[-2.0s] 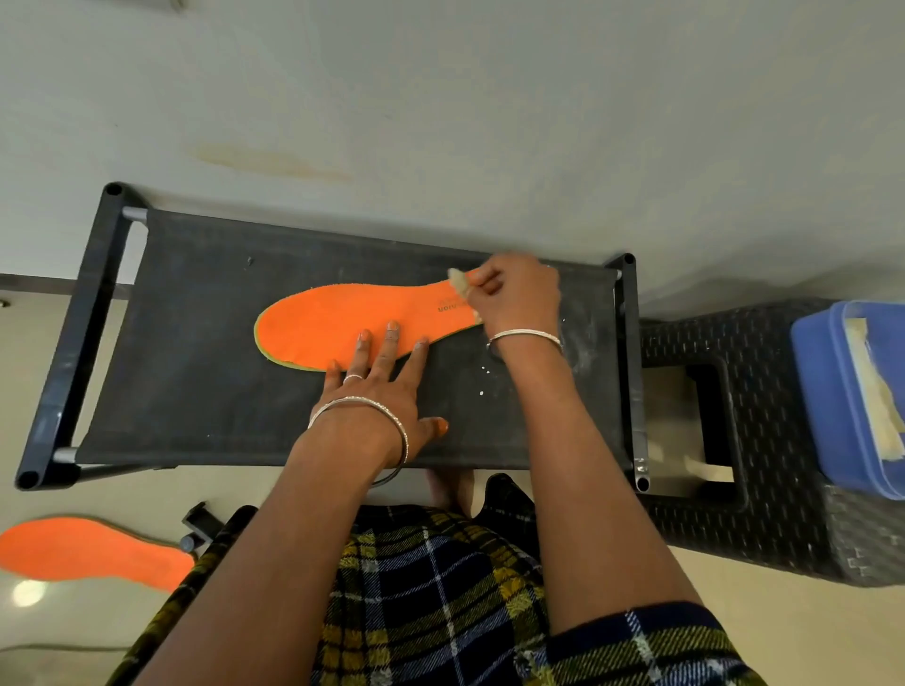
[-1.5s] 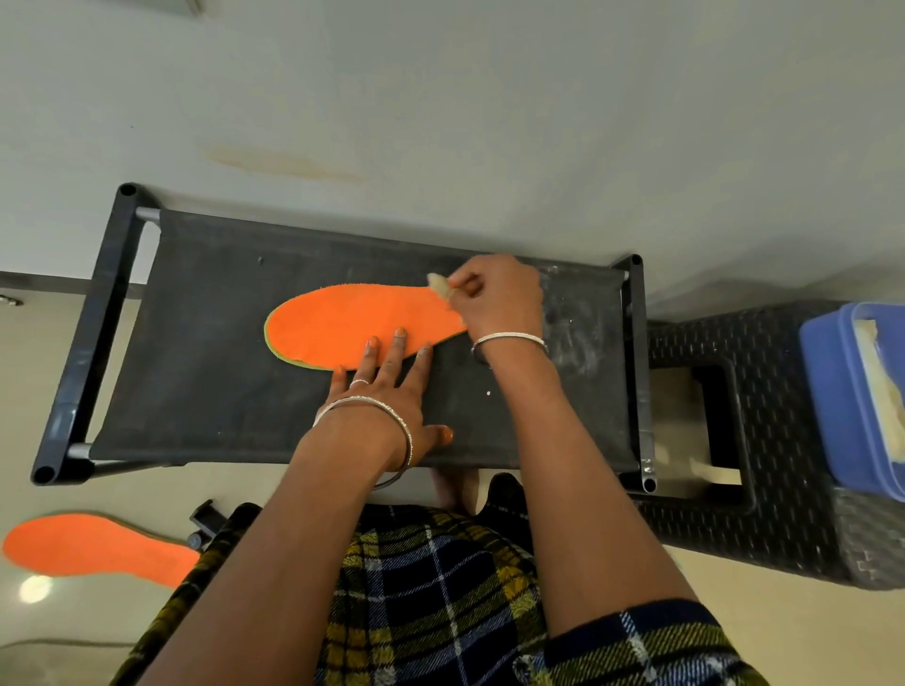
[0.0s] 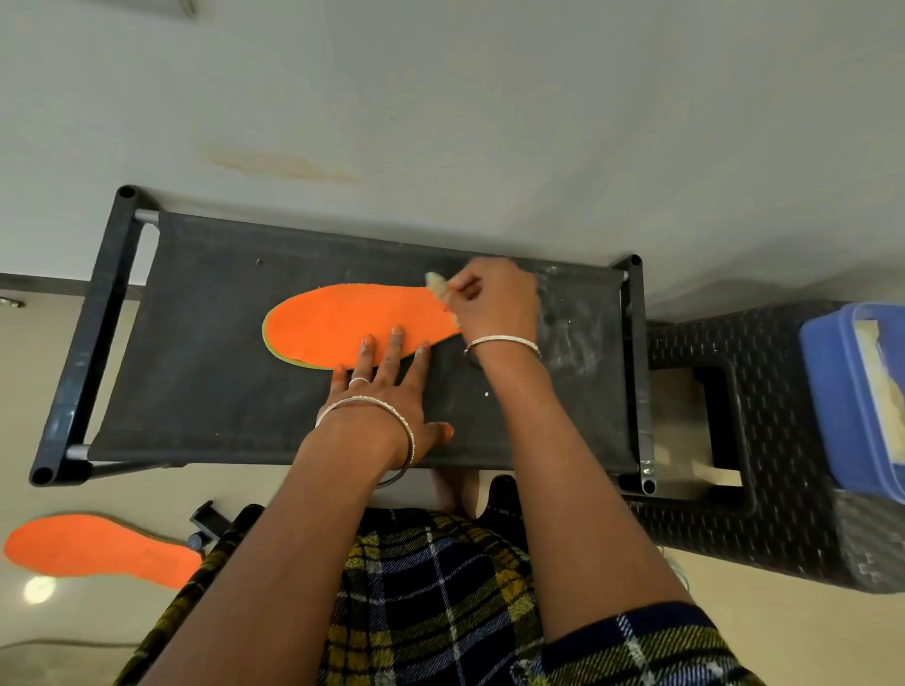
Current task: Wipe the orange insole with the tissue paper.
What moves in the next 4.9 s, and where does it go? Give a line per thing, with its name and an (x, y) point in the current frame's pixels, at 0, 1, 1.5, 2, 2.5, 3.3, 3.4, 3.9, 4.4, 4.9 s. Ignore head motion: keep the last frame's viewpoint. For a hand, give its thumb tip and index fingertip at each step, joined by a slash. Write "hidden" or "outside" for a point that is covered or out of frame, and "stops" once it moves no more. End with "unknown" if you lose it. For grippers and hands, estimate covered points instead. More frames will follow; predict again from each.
folded tissue paper: (437, 286) (428, 291) (415, 295) (416, 293) (420, 300) (494, 271) (493, 271) (501, 271) (504, 267) (423, 299)
right hand: (437, 285)/(446, 293) (429, 289)/(441, 297) (424, 300)/(427, 303) (424, 300)/(429, 303) (442, 304)/(430, 298) (507, 280)/(500, 273) (512, 282)/(504, 274) (514, 283)/(511, 276) (517, 280)/(513, 273) (443, 308)/(432, 304)

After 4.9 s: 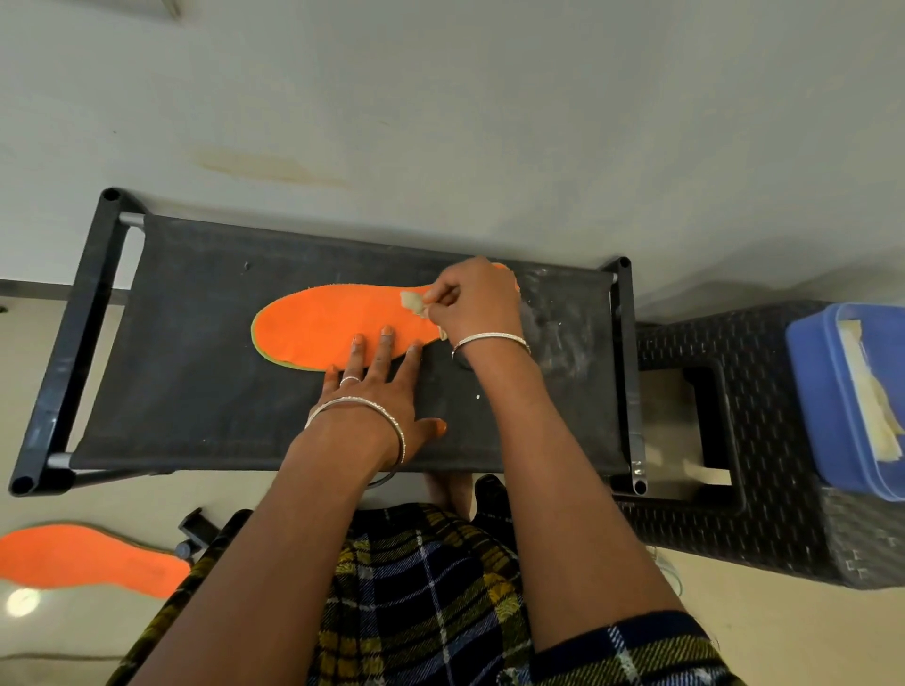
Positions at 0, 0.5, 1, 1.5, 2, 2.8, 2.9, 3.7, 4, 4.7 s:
orange insole: (382, 317) (380, 316) (380, 319) (376, 324) (386, 326) outside outside outside (30, 641) (46, 619)
folded tissue paper: (413, 301) (427, 296) (549, 290) (604, 256) (616, 225) hidden hidden outside outside outside
left hand: (439, 419)/(416, 335) (441, 415)/(416, 333) (464, 386)/(444, 318) (460, 351)/(459, 341) (488, 334)/(474, 336) unknown
right hand: (433, 310)/(422, 306) (447, 297)/(441, 298) (554, 290)/(554, 288) (594, 261)/(603, 256) (608, 233)/(622, 219) unknown

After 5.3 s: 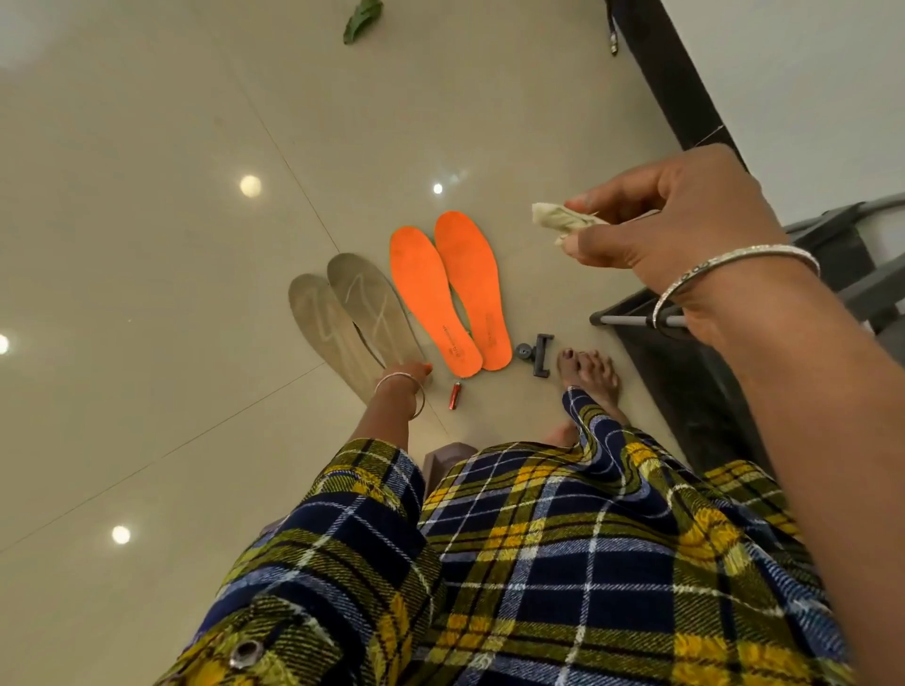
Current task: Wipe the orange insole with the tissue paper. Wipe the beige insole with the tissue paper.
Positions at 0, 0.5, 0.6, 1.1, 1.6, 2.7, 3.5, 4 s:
folded tissue paper: (561, 218) (552, 225) (557, 234) hidden hidden outside outside outside
beige insole: (332, 337) (329, 331) (326, 336) (573, 340) outside outside outside outside
left hand: (428, 365)/(411, 375) (393, 382)/(389, 370) (388, 382)/(382, 371) (488, 427)/(509, 395) outside outside outside outside

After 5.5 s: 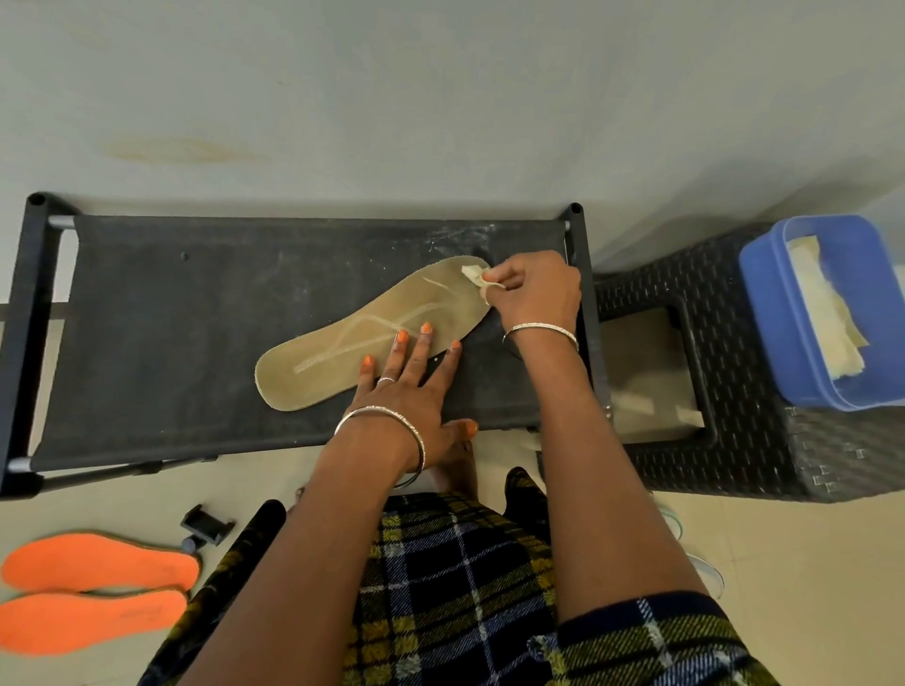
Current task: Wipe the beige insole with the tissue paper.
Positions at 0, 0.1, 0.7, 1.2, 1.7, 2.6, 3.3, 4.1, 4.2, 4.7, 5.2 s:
folded tissue paper: (477, 276) (448, 302) (489, 270) (477, 278) (468, 276) (446, 283) (463, 268) (474, 274) (459, 295) (455, 306) (457, 279)
right hand: (483, 292)/(481, 279) (455, 318)/(457, 303) (496, 273)/(493, 270) (487, 278)/(482, 270) (486, 282)/(469, 273) (465, 276)/(450, 269) (477, 276)/(464, 267) (477, 282)/(474, 274) (468, 313)/(465, 294) (460, 313)/(460, 300) (458, 283)/(459, 278)

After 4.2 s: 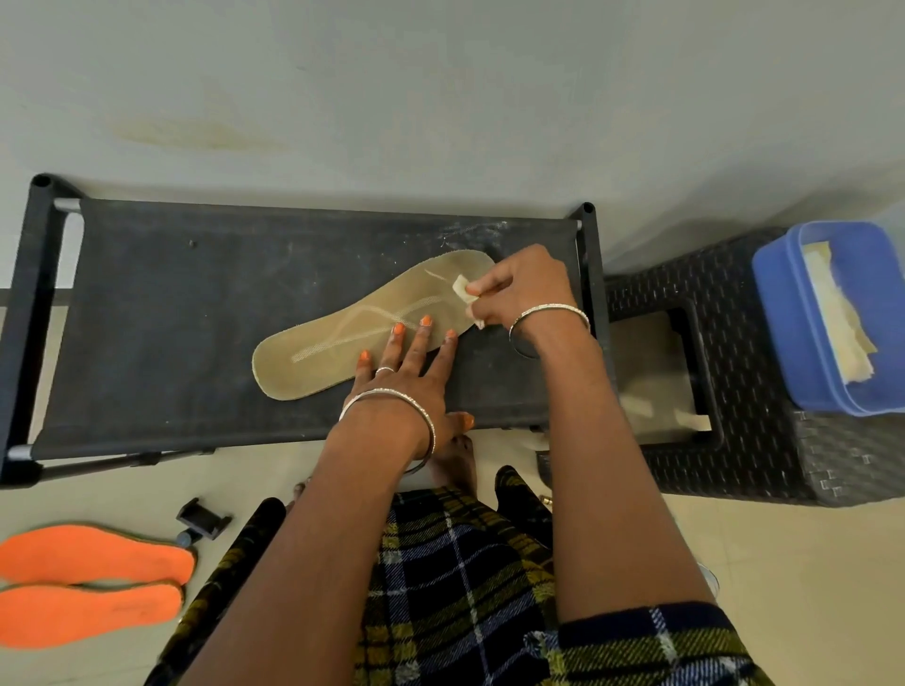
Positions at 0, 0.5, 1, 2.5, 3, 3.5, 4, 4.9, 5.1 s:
folded tissue paper: (465, 291) (461, 302) (464, 275) (460, 260) (450, 260) (433, 268) (418, 278) (423, 270) (473, 252)
left hand: (468, 413)/(451, 327) (466, 413)/(451, 327) (466, 412)/(452, 326) (455, 414)/(446, 330) (454, 414)/(445, 330) (452, 412)/(434, 325) (438, 419)/(420, 330) (426, 425)/(428, 348) (428, 417)/(422, 342)
right hand: (474, 310)/(471, 290) (466, 310)/(466, 297) (465, 279)/(466, 274) (471, 264)/(462, 255) (460, 270)/(450, 259) (447, 274)/(434, 264) (430, 283)/(419, 275) (436, 274)/(422, 265) (488, 262)/(475, 251)

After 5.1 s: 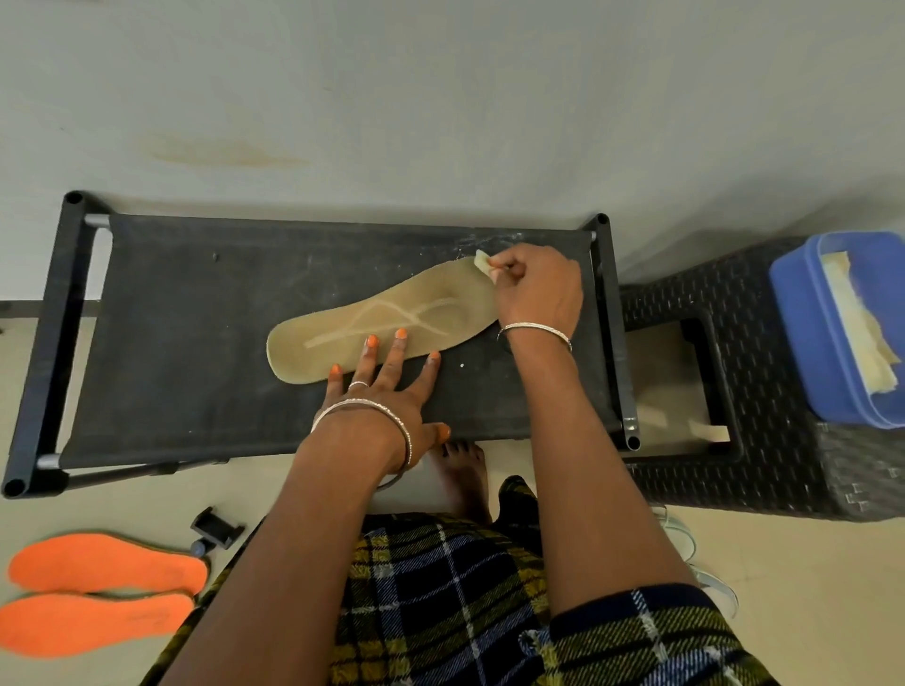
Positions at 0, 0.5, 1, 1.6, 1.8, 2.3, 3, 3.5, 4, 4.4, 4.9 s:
folded tissue paper: (485, 263) (463, 267) (476, 262) (441, 275) (486, 262) (480, 262) (441, 279) (446, 278) (457, 268) (433, 269) (444, 266)
left hand: (441, 426)/(435, 352) (440, 428)/(421, 338) (449, 422)/(417, 331) (456, 422)/(421, 332) (447, 421)/(419, 333) (447, 423)/(420, 332) (448, 423)/(420, 333) (448, 420)/(420, 332) (446, 422)/(422, 332) stops
right hand: (500, 273)/(488, 262) (473, 275)/(463, 265) (488, 267)/(476, 259) (457, 281)/(444, 272) (501, 270)/(492, 257) (496, 270)/(483, 258) (455, 277)/(444, 273) (461, 278)/(452, 271) (479, 270)/(462, 263) (450, 272)/(435, 264) (461, 267)/(446, 258)

